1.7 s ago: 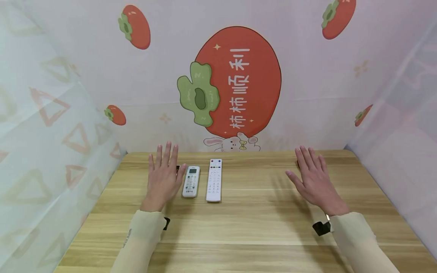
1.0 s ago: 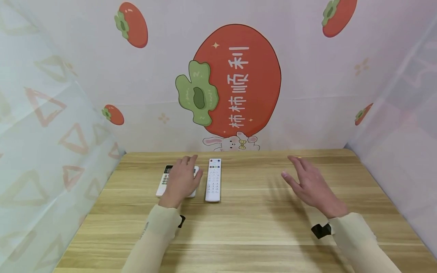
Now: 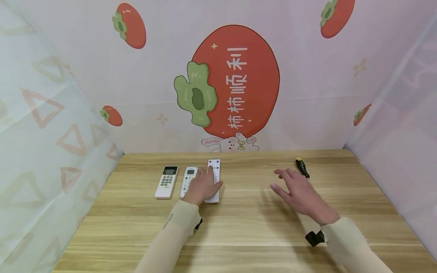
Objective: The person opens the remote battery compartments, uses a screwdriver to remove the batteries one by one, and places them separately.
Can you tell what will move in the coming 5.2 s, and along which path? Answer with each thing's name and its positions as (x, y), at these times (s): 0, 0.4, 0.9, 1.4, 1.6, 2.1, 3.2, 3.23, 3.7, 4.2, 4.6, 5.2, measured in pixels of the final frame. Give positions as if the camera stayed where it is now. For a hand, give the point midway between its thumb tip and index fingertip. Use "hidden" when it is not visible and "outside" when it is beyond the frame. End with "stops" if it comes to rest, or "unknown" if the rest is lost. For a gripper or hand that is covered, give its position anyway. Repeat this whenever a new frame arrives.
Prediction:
long white remote control: (213, 180) (213, 180) (218, 180) (233, 182) (238, 187) (245, 199) (248, 205) (248, 205) (245, 206) stops
left hand: (212, 174) (214, 177) (213, 176) (225, 181) (231, 184) (240, 196) (240, 201) (239, 201) (226, 195) (216, 195) (215, 193) (215, 191)
right hand: (271, 181) (268, 183) (267, 185) (266, 185) (265, 186) (265, 188) (259, 200) (259, 200) (255, 203) (254, 207) (254, 208) (258, 205)

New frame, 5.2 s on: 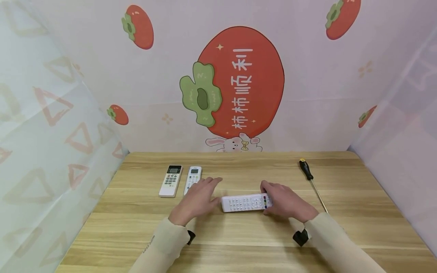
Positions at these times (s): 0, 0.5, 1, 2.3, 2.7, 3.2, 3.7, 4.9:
long white remote control: (248, 202) (248, 197) (248, 200) (249, 204) (249, 205) (253, 205) (254, 205) (247, 190)
left hand: (218, 190) (219, 189) (219, 188) (220, 190) (224, 191) (235, 198) (237, 208) (234, 203)

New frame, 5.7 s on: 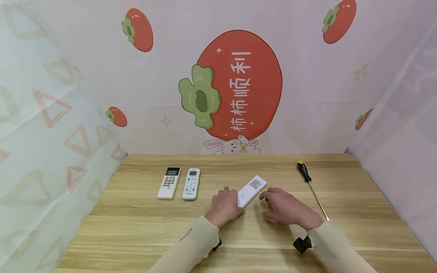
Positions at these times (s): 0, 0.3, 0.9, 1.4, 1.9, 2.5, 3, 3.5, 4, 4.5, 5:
white battery cover: (240, 201) (238, 202) (237, 204) (239, 207) (244, 211) (248, 210) (255, 210) (255, 209) (255, 205) stops
left hand: (237, 207) (234, 204) (218, 194) (210, 194) (209, 194) (213, 194) (223, 198) (233, 201) (243, 203) (248, 203) (250, 205)
right hand: (260, 209) (257, 207) (248, 200) (245, 192) (237, 196) (241, 196) (248, 196) (248, 196) (251, 192) (257, 202) (255, 206)

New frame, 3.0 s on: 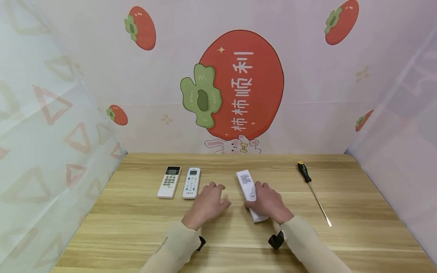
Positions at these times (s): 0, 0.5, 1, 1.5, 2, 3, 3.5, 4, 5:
left hand: (224, 197) (233, 201) (243, 203) (249, 203) stops
right hand: (248, 195) (249, 196) (252, 191) (257, 202) (256, 206) stops

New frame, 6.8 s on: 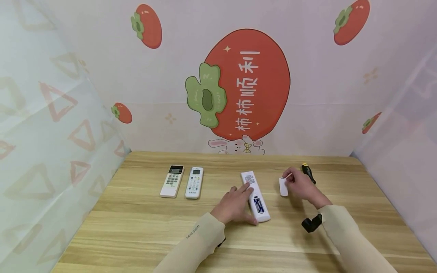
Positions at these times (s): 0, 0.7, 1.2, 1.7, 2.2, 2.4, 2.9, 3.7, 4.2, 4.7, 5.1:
black and yellow screwdriver: (315, 187) (315, 187) (315, 187) (315, 187) (315, 187) (315, 187) (315, 187) (315, 187) (313, 189) (313, 184) (308, 176)
right hand: (283, 181) (286, 178) (287, 178) (288, 179) (296, 182) (300, 182) (309, 178) (309, 182) (308, 186) (308, 179) (304, 170)

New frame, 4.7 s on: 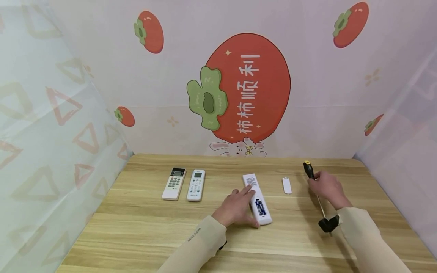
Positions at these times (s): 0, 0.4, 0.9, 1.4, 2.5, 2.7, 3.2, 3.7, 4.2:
black and yellow screwdriver: (315, 187) (310, 179) (303, 170) (300, 167) (288, 162) stops
right hand: (310, 181) (306, 172) (303, 165) (302, 164) (290, 160) (291, 160) (297, 162) (301, 163) (301, 161)

